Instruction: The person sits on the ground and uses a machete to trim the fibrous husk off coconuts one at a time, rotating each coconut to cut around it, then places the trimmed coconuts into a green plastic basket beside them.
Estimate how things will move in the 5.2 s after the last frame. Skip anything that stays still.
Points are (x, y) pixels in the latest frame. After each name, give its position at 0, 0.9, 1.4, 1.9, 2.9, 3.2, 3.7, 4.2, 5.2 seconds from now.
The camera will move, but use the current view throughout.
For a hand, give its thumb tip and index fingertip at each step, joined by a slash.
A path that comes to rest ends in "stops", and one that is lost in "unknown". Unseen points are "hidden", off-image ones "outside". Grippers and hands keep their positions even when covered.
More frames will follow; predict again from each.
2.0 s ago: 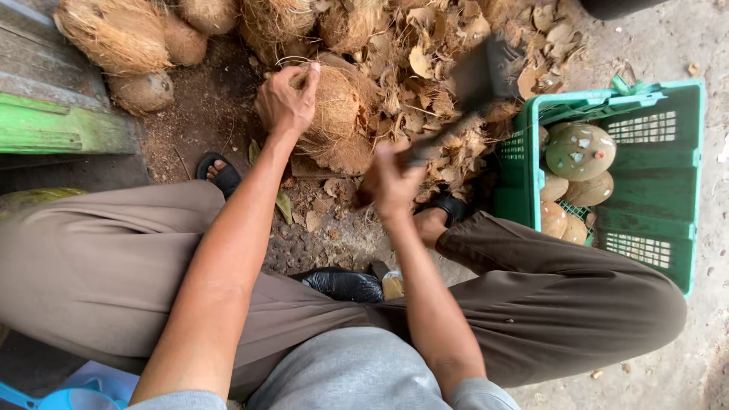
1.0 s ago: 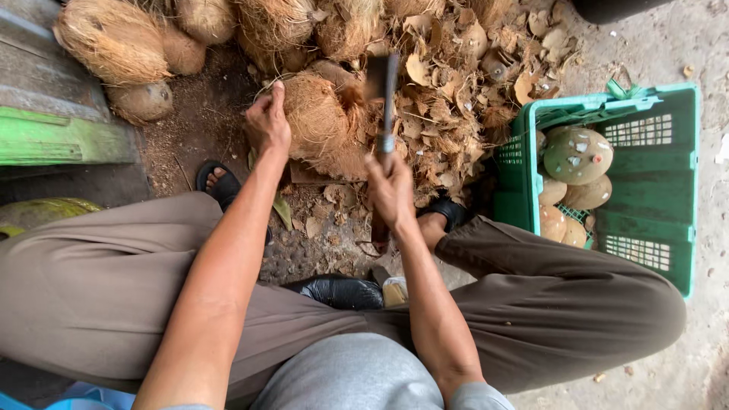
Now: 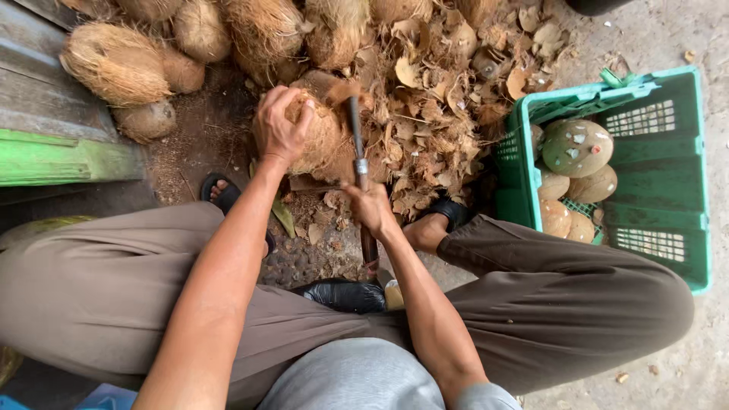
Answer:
machete with a wooden handle: (360, 158) (419, 124) (421, 118) (393, 137) (404, 140) (429, 118) (431, 120) (400, 126) (407, 119)
brown fibrous coconut: (308, 130) (317, 134) (315, 128) (316, 129) (326, 129) stops
left hand: (309, 99)/(301, 92) (333, 111)/(295, 91) (304, 93)/(289, 104) (318, 95)/(298, 102) (313, 99)/(305, 96) (313, 101)/(307, 102) (314, 101)/(306, 107) (320, 97)/(312, 104) (313, 98)/(302, 99)
right hand: (346, 181)/(352, 195) (393, 150)/(397, 155) (379, 149)/(381, 164) (362, 165)/(365, 182) (375, 165)/(382, 182) (386, 156)/(388, 174) (381, 146)/(387, 167) (379, 160)/(381, 177) (373, 155)/(380, 176)

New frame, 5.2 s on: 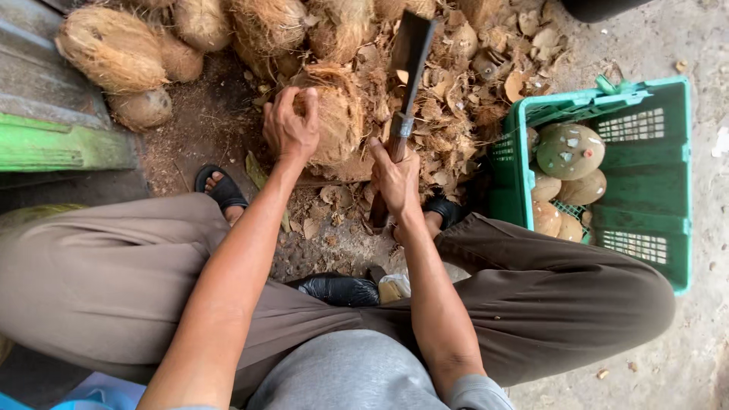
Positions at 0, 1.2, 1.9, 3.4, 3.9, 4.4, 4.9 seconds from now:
machete with a wooden handle: (404, 116) (369, 129) (437, 106) (397, 125) (405, 122) (422, 110) (442, 119)
left hand: (310, 90)/(299, 91) (322, 89)/(300, 85) (320, 87)/(320, 94) (305, 96)/(283, 92) (322, 108)/(291, 102) (317, 106)/(285, 99) (319, 114)/(283, 103)
right hand: (369, 151)/(376, 172) (356, 156)/(364, 161) (393, 147)/(396, 169) (374, 157)/(377, 174) (375, 157)/(381, 178) (379, 150)/(380, 170) (380, 153)/(380, 170)

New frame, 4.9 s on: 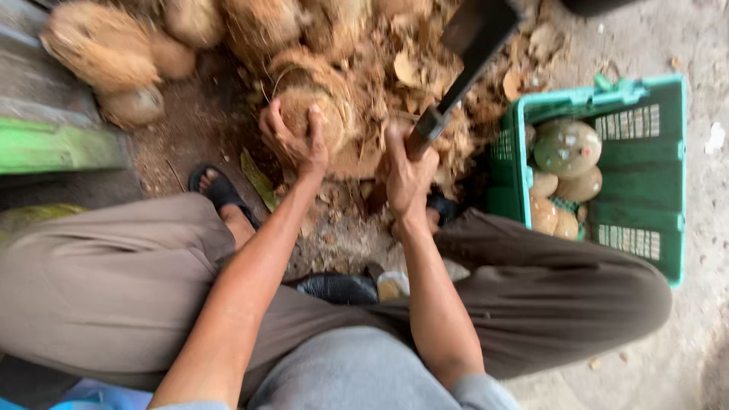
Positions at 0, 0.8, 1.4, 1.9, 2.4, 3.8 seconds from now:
machete with a wooden handle: (440, 110) (382, 139) (384, 123) (376, 138) (360, 144) (353, 148)
left hand: (314, 105)/(277, 93) (305, 119)/(275, 83) (308, 104)/(279, 65) (312, 84)/(284, 73) (320, 93)/(296, 79) (286, 86)/(270, 86)
right hand: (377, 146)/(377, 163) (364, 170)/(369, 176) (365, 152)/(373, 155) (360, 153)/(367, 173) (353, 162)/(356, 177) (342, 174)/(343, 184)

